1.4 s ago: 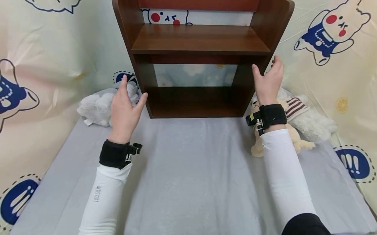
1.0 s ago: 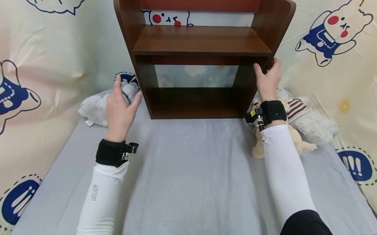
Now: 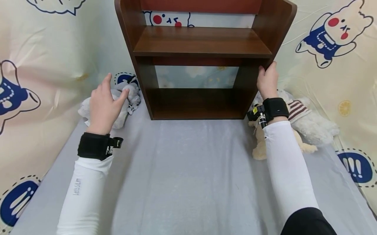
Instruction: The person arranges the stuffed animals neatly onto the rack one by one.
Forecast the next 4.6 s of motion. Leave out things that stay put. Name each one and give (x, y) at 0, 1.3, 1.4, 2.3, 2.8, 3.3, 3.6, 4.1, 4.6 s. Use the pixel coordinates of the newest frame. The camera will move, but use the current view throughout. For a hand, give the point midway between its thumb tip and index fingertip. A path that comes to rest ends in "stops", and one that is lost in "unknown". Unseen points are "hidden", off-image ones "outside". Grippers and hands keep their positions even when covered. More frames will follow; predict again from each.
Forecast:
left hand: (112, 80) (106, 82) (105, 84) (103, 94) (104, 97) (105, 100) stops

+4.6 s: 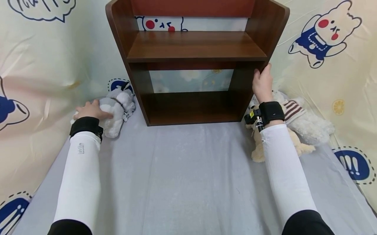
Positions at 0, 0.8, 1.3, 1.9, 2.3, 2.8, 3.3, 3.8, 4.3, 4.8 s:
grey and white husky plush: (112, 110) (110, 108) (101, 93) (86, 81) (79, 69) (71, 54) (74, 34) (90, 24) (108, 17) (127, 13)
left hand: (99, 109) (94, 106) (82, 95) (71, 93) (65, 85) (62, 72) (63, 46) (74, 24) (90, 10) (107, 1)

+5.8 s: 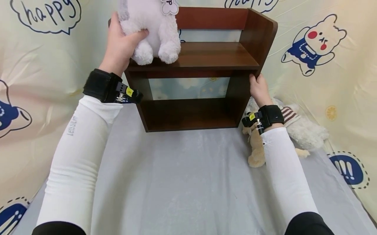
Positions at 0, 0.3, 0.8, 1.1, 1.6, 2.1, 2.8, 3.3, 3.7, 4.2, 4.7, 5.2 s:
left hand: (134, 20) (136, 26) (134, 25) (131, 18) (132, 20) (134, 24) (133, 24) (134, 25) (134, 23) (136, 17) (123, 2) (107, 17)

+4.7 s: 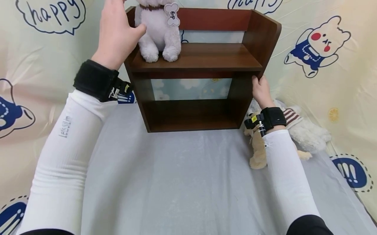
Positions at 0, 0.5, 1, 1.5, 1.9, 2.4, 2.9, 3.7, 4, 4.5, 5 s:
left hand: (128, 2) (111, 17) (112, 43) (120, 56) (126, 58) stops
right hand: (250, 73) (250, 73) (250, 74) (250, 73) (250, 73) (247, 76) (249, 87) (254, 102) (256, 103) (260, 106) (262, 111)

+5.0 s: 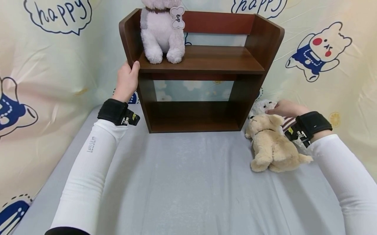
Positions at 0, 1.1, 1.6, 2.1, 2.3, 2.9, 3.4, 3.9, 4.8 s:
right hand: (264, 113) (265, 119) (264, 124) (261, 131) (259, 133) (260, 137) (263, 143) (269, 148) (266, 144)

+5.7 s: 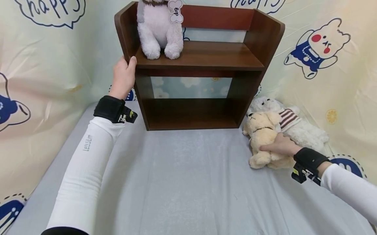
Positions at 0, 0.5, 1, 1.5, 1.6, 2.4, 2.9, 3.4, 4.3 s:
beige puppy plush: (269, 140) (269, 140) (273, 127) (282, 114) (286, 109) (312, 77) (327, 58) (332, 39) (318, 22)
right hand: (264, 145) (266, 142) (274, 133) (283, 120) (285, 117) (306, 91) (321, 75) (329, 54) (320, 29)

